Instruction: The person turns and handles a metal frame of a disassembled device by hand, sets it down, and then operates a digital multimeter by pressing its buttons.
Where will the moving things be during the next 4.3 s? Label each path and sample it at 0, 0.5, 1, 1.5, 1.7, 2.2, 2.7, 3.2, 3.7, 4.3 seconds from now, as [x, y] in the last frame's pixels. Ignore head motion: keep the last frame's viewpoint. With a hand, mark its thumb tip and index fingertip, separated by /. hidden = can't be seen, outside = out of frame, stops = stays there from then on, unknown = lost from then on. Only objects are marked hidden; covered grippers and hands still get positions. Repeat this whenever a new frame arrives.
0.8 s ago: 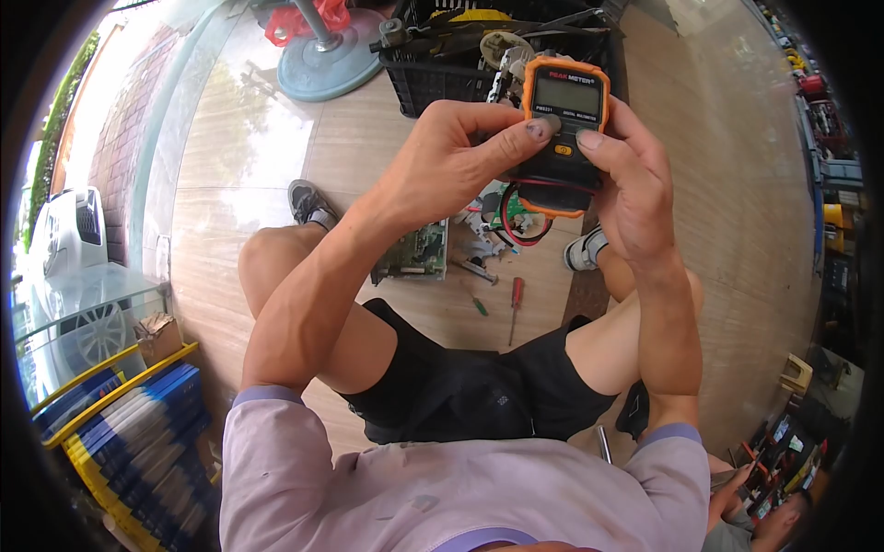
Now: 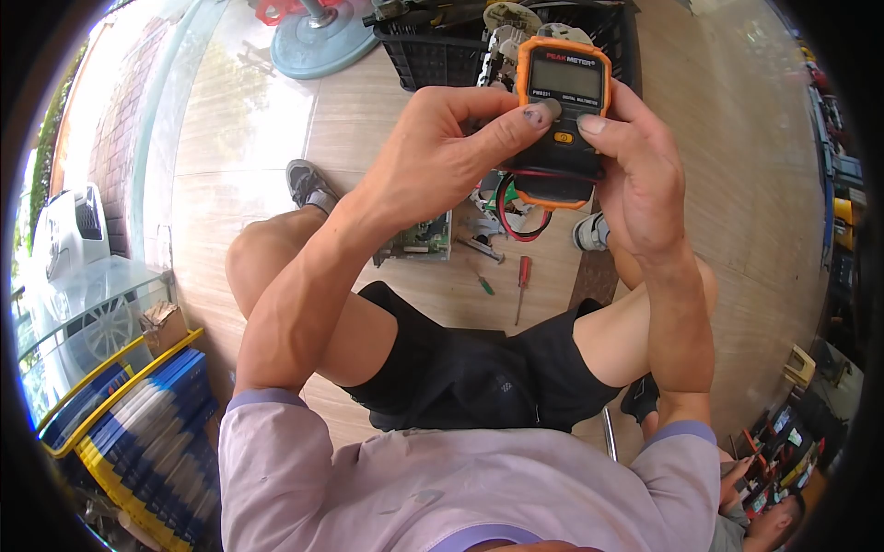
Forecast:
orange and black digital multimeter with test leads: [561, 121] [567, 127] [578, 133] [571, 131] [577, 132] [684, 132] [844, 191] [738, 143] [559, 131] [536, 138]
silver metal device frame: [492, 66] [501, 71] [513, 71] [507, 73] [512, 72] [541, 117] [519, 102] [512, 88] [491, 122] [472, 133]
left hand: [545, 117]/[546, 123] [556, 119]/[556, 123] [549, 125]/[553, 137] [543, 122]/[552, 129] [543, 121]/[553, 128] [535, 84]/[540, 115] [508, 101]/[513, 83] [501, 66]/[496, 77] [511, 43]/[534, 92] [489, 18]/[535, 64]
right hand: [596, 114]/[556, 75] [603, 127]/[565, 82] [612, 132]/[571, 88] [606, 126]/[566, 84] [603, 126]/[570, 84] [687, 160]/[697, 96] unknown

